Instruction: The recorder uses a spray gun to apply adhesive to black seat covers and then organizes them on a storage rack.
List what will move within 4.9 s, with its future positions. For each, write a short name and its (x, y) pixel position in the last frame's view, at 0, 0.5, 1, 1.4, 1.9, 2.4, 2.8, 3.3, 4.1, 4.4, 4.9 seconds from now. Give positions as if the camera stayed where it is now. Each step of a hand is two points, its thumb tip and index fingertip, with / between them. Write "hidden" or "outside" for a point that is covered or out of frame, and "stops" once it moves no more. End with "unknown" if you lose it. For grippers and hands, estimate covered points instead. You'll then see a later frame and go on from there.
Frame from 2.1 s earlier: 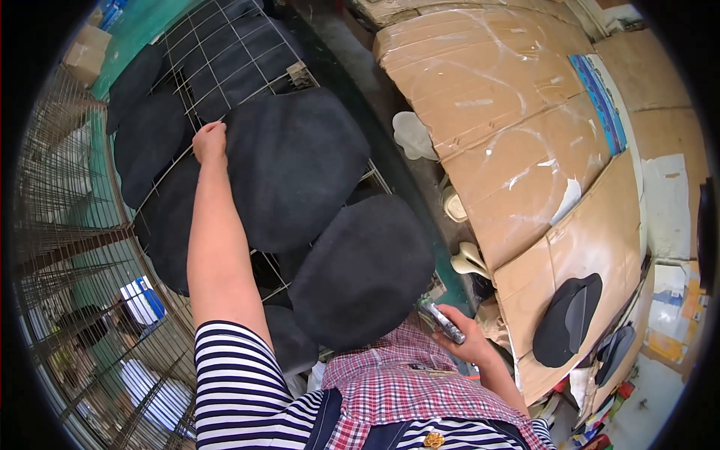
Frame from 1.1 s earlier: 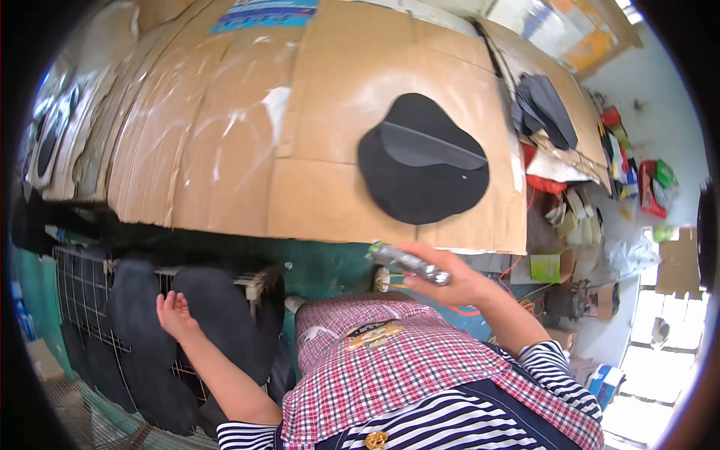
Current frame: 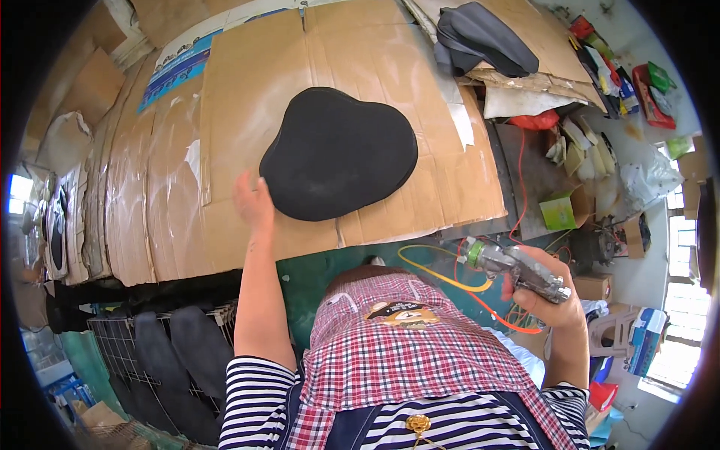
metal spray gun with green nozzle: (515, 265) (507, 306) (553, 287) (525, 248) (560, 250) (560, 189) (552, 181) (556, 206) (568, 215) (546, 194) (461, 189)
black seat cover: (338, 154) (338, 154) (338, 154) (338, 154) (338, 154) (338, 154) (338, 154) (338, 154) (332, 153) (322, 157) (278, 207)
left hand: (261, 180)/(247, 172) (235, 254)/(233, 250) (237, 256)/(236, 254) (242, 260)/(241, 257) (261, 257)/(259, 254) (293, 220)/(284, 216) (296, 212)/(292, 212) (297, 208)/(298, 213) (286, 205)/(285, 205) (296, 207)/(287, 203) (232, 232)/(209, 216)
right hand: (516, 300)/(511, 254) (503, 337)/(501, 288) (537, 308)/(546, 266) (508, 277)/(509, 230) (552, 271)/(547, 230) (561, 215)/(548, 183) (553, 204)/(543, 174) (555, 225)/(542, 192) (568, 236)/(558, 204) (545, 221)/(533, 197) (467, 212)/(452, 194)

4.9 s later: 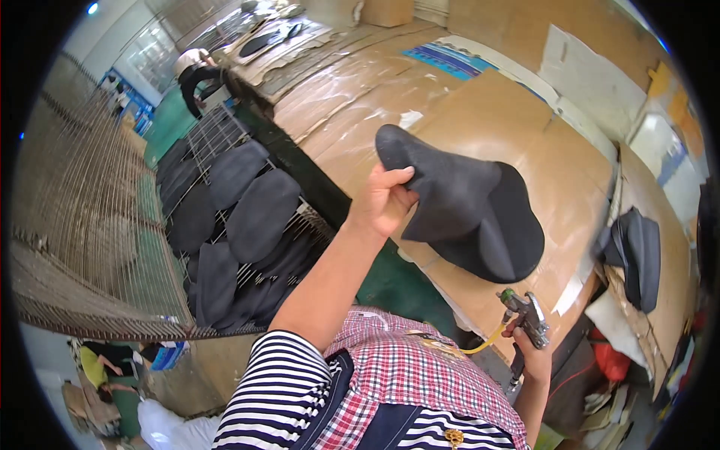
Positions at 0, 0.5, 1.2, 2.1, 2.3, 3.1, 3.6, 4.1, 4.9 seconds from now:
metal spray gun with green nozzle: (526, 315) (435, 251) (368, 216) (326, 195) (332, 200) (494, 341) (490, 356) stops
black seat cover: (442, 191) (282, 203) (216, 141) (210, 137) (218, 139) stops
black seat cover: (495, 242) (495, 242) (495, 242) (495, 242) (495, 242) (449, 238) (472, 222) (501, 204) (503, 224)
left hand: (410, 170)/(409, 149) (254, 160)/(252, 155) (191, 125)/(190, 124) (200, 152)/(203, 159) (209, 168)/(210, 172) (412, 195)/(406, 188) (475, 166)/(469, 162) (529, 166)/(531, 169) (507, 226)/(512, 210)
right hand: (514, 331)/(519, 312) (425, 269)/(431, 246) (359, 232)/(363, 216) (318, 208)/(326, 192) (323, 214)/(331, 196) (474, 345)/(497, 328) (472, 359)/(496, 347) (480, 358)/(504, 347) (478, 357)/(500, 345)

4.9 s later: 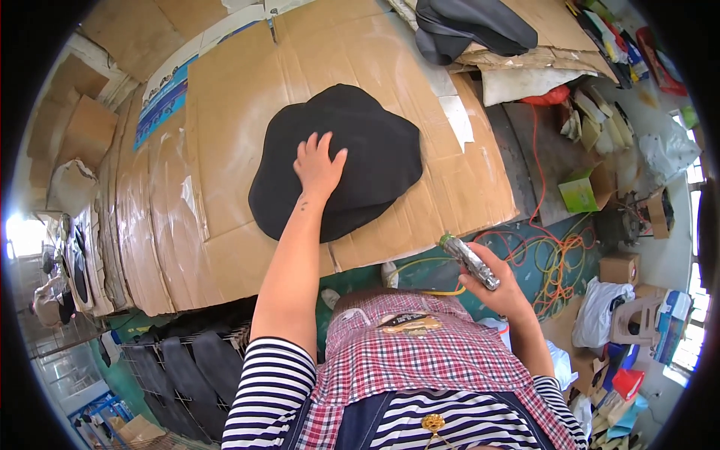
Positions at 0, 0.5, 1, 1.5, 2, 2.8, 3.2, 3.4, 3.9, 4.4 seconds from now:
metal spray gun with green nozzle: (470, 261) (474, 265) (510, 272) (513, 308) (548, 304) (546, 295) (520, 271) (524, 290) (539, 279) (543, 290)
black seat cover: (340, 157) (332, 172) (326, 173) stops
left hand: (345, 151)/(332, 134) (326, 200)/(301, 188) (297, 194)/(272, 193) (243, 264)/(226, 268) (256, 263)/(240, 264) (254, 268)/(245, 266) (277, 240)/(268, 235) (283, 230)/(274, 223) (286, 222)/(279, 218) (285, 215)/(277, 214)
right hand: (463, 279)/(467, 246) (467, 283)/(471, 250) (500, 295)/(500, 257) (512, 339)/(508, 292) (535, 324)/(543, 276) (532, 319)/(534, 276) (507, 308)/(509, 236) (519, 313)/(518, 265) (525, 310)/(528, 259) (530, 318)/(533, 274)

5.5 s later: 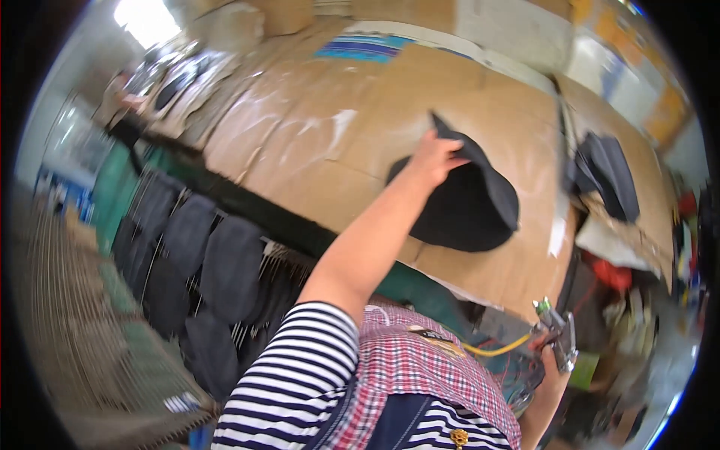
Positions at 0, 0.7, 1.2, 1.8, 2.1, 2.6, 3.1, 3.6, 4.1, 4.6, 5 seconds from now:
metal spray gun with green nozzle: (557, 332) (430, 232) (318, 178) (356, 186) (350, 185) (339, 188) (326, 215) (415, 251) (513, 273) (568, 353) (529, 365)
black seat cover: (472, 169) (208, 213) (119, 257) (117, 211) (112, 207) (130, 218) (130, 218) (130, 218) hidden hidden hidden
left hand: (458, 143)/(453, 128) (177, 194)/(167, 185) (119, 263)/(114, 260) (95, 209)/(94, 208) (101, 218)/(104, 217) (141, 250)/(143, 253) (161, 293)/(162, 292) (187, 278)/(186, 275) (253, 227)/(254, 221) (292, 259)/(295, 260) (303, 260)/(305, 259)
right hand: (546, 347)/(554, 320) (429, 250)/(423, 229) (316, 191)/(315, 179) (356, 198)/(353, 182) (349, 198)/(348, 184) (339, 203)/(338, 182) (326, 228)/(321, 211) (414, 266)/(408, 247) (503, 288)/(506, 264) (550, 364)/(569, 335) (509, 387)/(532, 347)

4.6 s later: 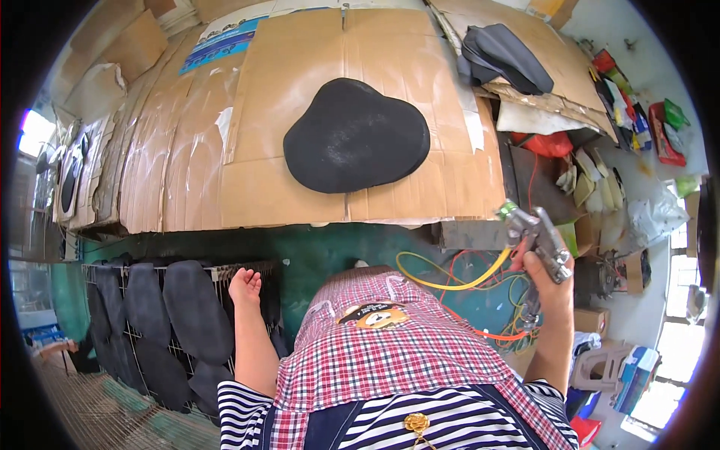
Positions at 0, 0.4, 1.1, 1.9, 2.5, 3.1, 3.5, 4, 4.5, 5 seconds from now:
metal spray gun with green nozzle: (538, 237) (500, 266) (504, 259) (556, 202) (562, 226) (548, 246) (548, 246) (520, 249) (547, 199) (554, 199)
black seat cover: (356, 137) (356, 137) (356, 137) (356, 137) (356, 137) (360, 137) (355, 138) (378, 115) (480, 53) (542, 37)
left hand: (242, 269)/(244, 268) (251, 264)/(253, 263) (257, 251)/(258, 247) (281, 206)/(278, 201) (304, 181)/(297, 182) (306, 173)/(301, 172) (311, 176)/(303, 172) (327, 78)/(318, 62) (486, 15)/(481, 9) (501, 19)/(500, 11)
right hand: (524, 255)/(531, 220) (490, 296)/(496, 247) (488, 290)/(492, 240) (549, 227)/(547, 188) (556, 251)/(553, 212) (545, 276)/(542, 231) (538, 273)/(538, 234) (509, 270)/(514, 237) (541, 210)/(540, 192) (550, 203)/(548, 194)

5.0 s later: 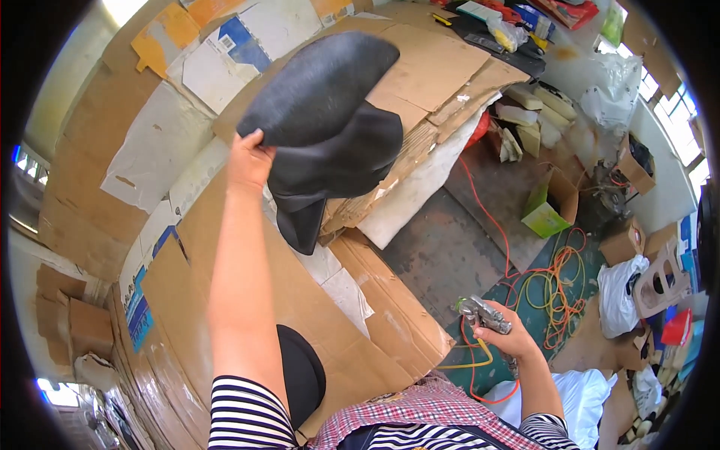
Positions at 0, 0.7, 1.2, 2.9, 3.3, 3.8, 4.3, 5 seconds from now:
metal spray gun with green nozzle: (485, 314) (403, 431) outside outside outside outside outside outside
black seat cover: (318, 90) (311, 163) stops
black seat cover: (297, 373) (297, 373) (297, 373) (297, 373) (297, 373) (275, 365) stops
left hand: (259, 131)/(253, 116) (199, 387)/(199, 383) (232, 441)/(234, 437) (275, 426)/(271, 420) (275, 412)/(265, 408) (266, 414)/(266, 414) (262, 415)/(260, 413) (259, 410)/(260, 406)
right hand: (477, 334)/(476, 307) outside/(394, 416) outside outside outside outside outside outside

